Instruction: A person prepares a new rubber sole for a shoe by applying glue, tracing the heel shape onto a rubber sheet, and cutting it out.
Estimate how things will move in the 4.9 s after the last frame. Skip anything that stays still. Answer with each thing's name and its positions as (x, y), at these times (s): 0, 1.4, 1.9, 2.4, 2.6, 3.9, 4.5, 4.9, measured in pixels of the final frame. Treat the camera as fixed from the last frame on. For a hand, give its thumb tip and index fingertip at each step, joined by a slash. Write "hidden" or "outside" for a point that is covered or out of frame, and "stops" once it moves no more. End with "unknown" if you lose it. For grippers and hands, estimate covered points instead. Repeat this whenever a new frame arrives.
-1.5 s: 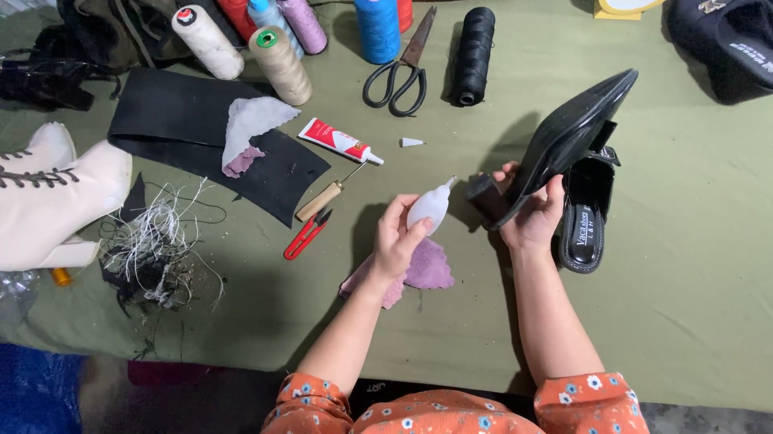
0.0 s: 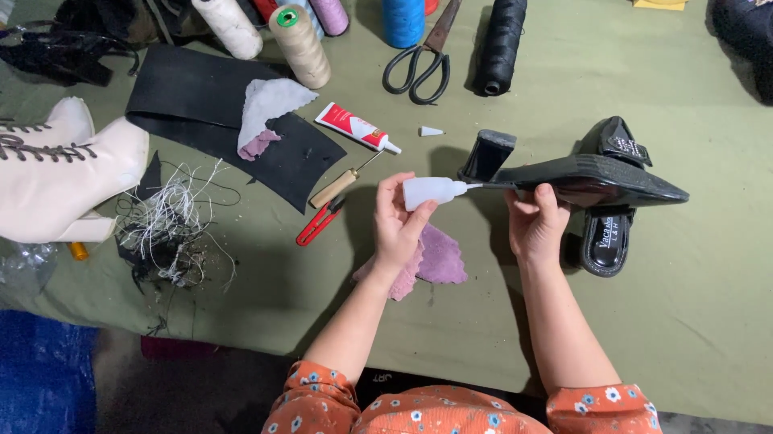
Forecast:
black heeled mule shoe: (574, 178) (512, 138) (506, 135) (472, 145) (471, 148) (552, 166) (547, 170) (546, 169)
small translucent glue bottle: (432, 192) (412, 170) (420, 119) (383, 122) (384, 123) (479, 146) (480, 139) (487, 142)
left hand: (433, 202)/(411, 177) (408, 178)/(386, 145) (402, 127)/(417, 130) (369, 133)/(403, 124) (367, 138)/(408, 128) (467, 145)/(458, 113) (481, 145)/(460, 115) (488, 151)/(467, 120)
right hand: (540, 180)/(551, 171) (545, 142)/(507, 135) (552, 135)/(502, 148) (498, 149)/(467, 176) (491, 174)/(501, 184) (609, 188)/(590, 155) (609, 178)/(590, 156) (607, 180)/(588, 158)

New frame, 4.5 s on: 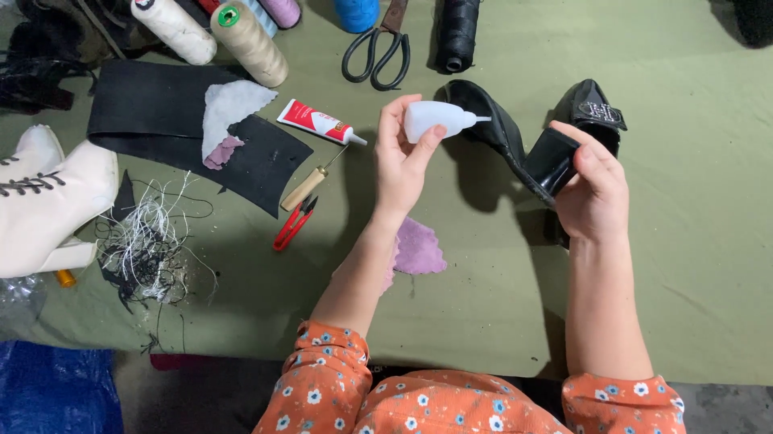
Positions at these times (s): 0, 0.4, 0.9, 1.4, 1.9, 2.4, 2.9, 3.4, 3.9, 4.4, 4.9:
black heeled mule shoe: (513, 145) (513, 144) (514, 145) (513, 143) (509, 139) (509, 139) (514, 149) (513, 164) (502, 166) (499, 161) (499, 158)
small translucent glue bottle: (438, 121) (447, 122) (460, 140) (467, 148) (487, 176) (490, 177) (460, 144) (446, 133) (409, 116) (392, 111) (384, 116)
left hand: (439, 127)/(415, 97) (449, 132)/(423, 101) (473, 152)/(450, 113) (479, 159)/(461, 120) (501, 193)/(488, 147) (503, 193)/(489, 144) (469, 153)/(451, 115) (453, 139)/(434, 107) (411, 122)/(394, 96) (391, 113)/(375, 96) (387, 117)/(369, 103)
right hand: (577, 147)/(558, 125) (575, 149)/(556, 126) (579, 150)/(559, 124) (579, 149)/(559, 125) (580, 148)/(560, 122) (579, 148)/(560, 124) (581, 152)/(558, 129) (582, 159)/(551, 136) (577, 162)/(549, 145) stops

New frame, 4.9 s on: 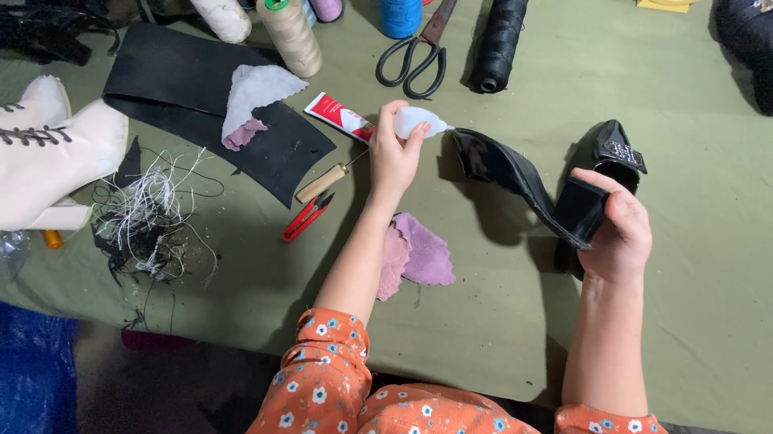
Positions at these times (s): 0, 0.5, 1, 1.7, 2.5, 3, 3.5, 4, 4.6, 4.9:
black heeled mule shoe: (529, 181) (530, 182) (535, 188) (538, 193) (534, 190) (532, 189) (532, 187) (532, 181) (532, 179) (527, 170)
small translucent glue bottle: (419, 123) (432, 122) (482, 148) (493, 161) (463, 132) (445, 126) (429, 122) (432, 133) (395, 96) (395, 98)
left hand: (423, 125)/(406, 108) (436, 125)/(419, 107) (487, 156)/(474, 129) (500, 170)/(489, 137) (466, 139)/(449, 113) (446, 127)/(430, 110) (430, 122)/(413, 107) (429, 145)/(420, 120) (401, 115)/(388, 81) (403, 114)/(386, 74)
right hand: (613, 196)/(581, 174) (614, 193)/(582, 173) (617, 192)/(582, 172) (616, 192)/(582, 172) (613, 195)/(582, 174) (611, 197)/(580, 176) (613, 197)/(581, 175) (622, 191)/(591, 165) (626, 184)/(589, 160) (628, 168)/(587, 157)

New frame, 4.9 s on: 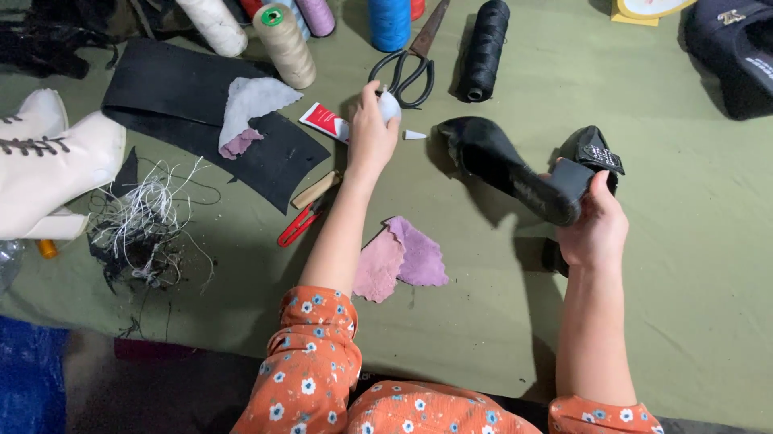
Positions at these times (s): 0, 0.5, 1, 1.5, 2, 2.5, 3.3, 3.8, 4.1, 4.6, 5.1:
black heeled mule shoe: (513, 171) (476, 186) (453, 191) (450, 193) (496, 193) (475, 199) (473, 199) (471, 191) stops
left hand: (395, 121)/(379, 83) (452, 187)/(472, 180) (496, 230)/(464, 179) (464, 214)/(461, 199) (507, 221)/(507, 204) (460, 219)/(478, 197) (469, 236)/(468, 207) (468, 224)/(465, 200) stops
right hand: (606, 167)/(569, 158) (498, 244)/(472, 237) (503, 221)/(488, 238) (520, 170)/(513, 157) (515, 192)/(514, 163) (489, 212)/(486, 183) (481, 208)/(476, 198) (483, 202)/(481, 183) (481, 199)/(483, 182) (480, 202)/(485, 169) (477, 201)/(483, 173)

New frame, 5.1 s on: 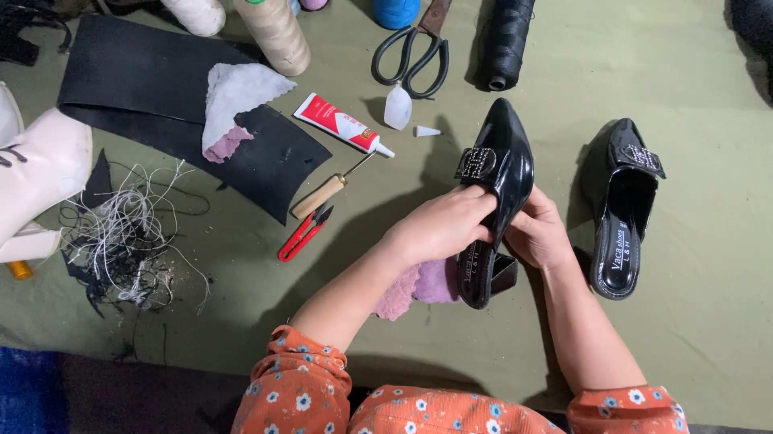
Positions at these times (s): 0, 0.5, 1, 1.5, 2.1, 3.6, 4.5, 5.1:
black heeled mule shoe: (498, 203) (499, 207) (495, 209) (488, 205) (478, 211) (479, 215) (487, 209) (509, 217)
left hand: (492, 242)/(490, 215) (492, 250)/(491, 225) (483, 247)/(485, 223) (463, 209)/(493, 195) (455, 220)/(472, 217) (469, 222)/(474, 222) (489, 212)/(488, 210) (518, 220)/(517, 204)
right hand: (502, 215)/(509, 184) (505, 219)/(512, 198) (498, 219)/(514, 174) (492, 225)/(554, 152) (489, 233)/(536, 153) (486, 238)/(525, 156) (522, 258)/(562, 204) (600, 283)/(699, 251)

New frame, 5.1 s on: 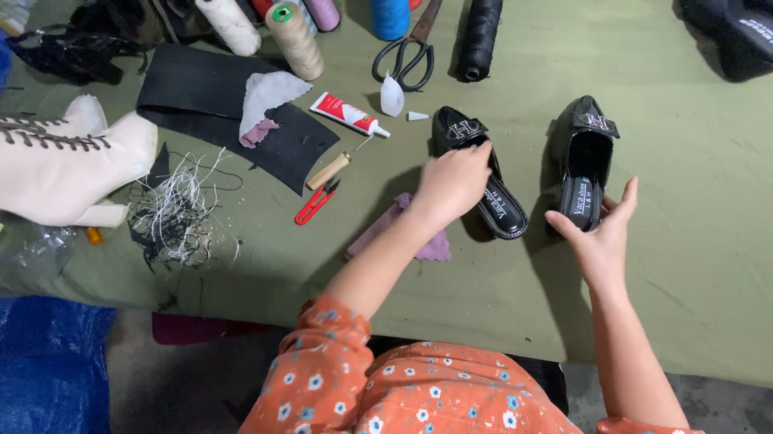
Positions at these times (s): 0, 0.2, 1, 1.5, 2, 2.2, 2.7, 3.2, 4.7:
black heeled mule shoe: (483, 175) (476, 172) (476, 172) (476, 172) (476, 172) (476, 172) (476, 172) (476, 172) (563, 202)
black heeled mule shoe: (586, 163) (585, 159) (641, 189) (669, 203) (674, 209) (676, 208) (664, 210) stops
small translucent glue bottle: (391, 95) (391, 95) (391, 95) (391, 95) (386, 90) (358, 53) (351, 38) (350, 47) (350, 47)
pink-purple cloth: (399, 234) (399, 234) (421, 120) (504, 102) stops
light gray cloth scrap: (266, 102) (266, 102) (266, 102) (266, 102) (266, 102) (266, 102) (266, 102) (270, 93) (277, 189)
black rubber sheet: (227, 108) (227, 108) (227, 108) (227, 108) (227, 108) (227, 108) (227, 108) (227, 108) (200, 100)
left hand: (484, 169)/(484, 157) (432, 210)/(426, 176) (420, 93)/(426, 69) (457, 87)/(444, 43) (393, 92)/(383, 90) (363, 54)/(350, 51) (357, 44)/(331, 26) (274, 115)/(260, 95) (118, 50)/(125, 75)
right hand: (553, 213)/(637, 182) (550, 208)/(639, 184) (622, 244)/(682, 207) (641, 255)/(701, 226) (649, 262)/(714, 239) (655, 266)/(726, 246) (664, 298)/(677, 268) (510, 184)/(513, 165) (560, 231)/(591, 209)

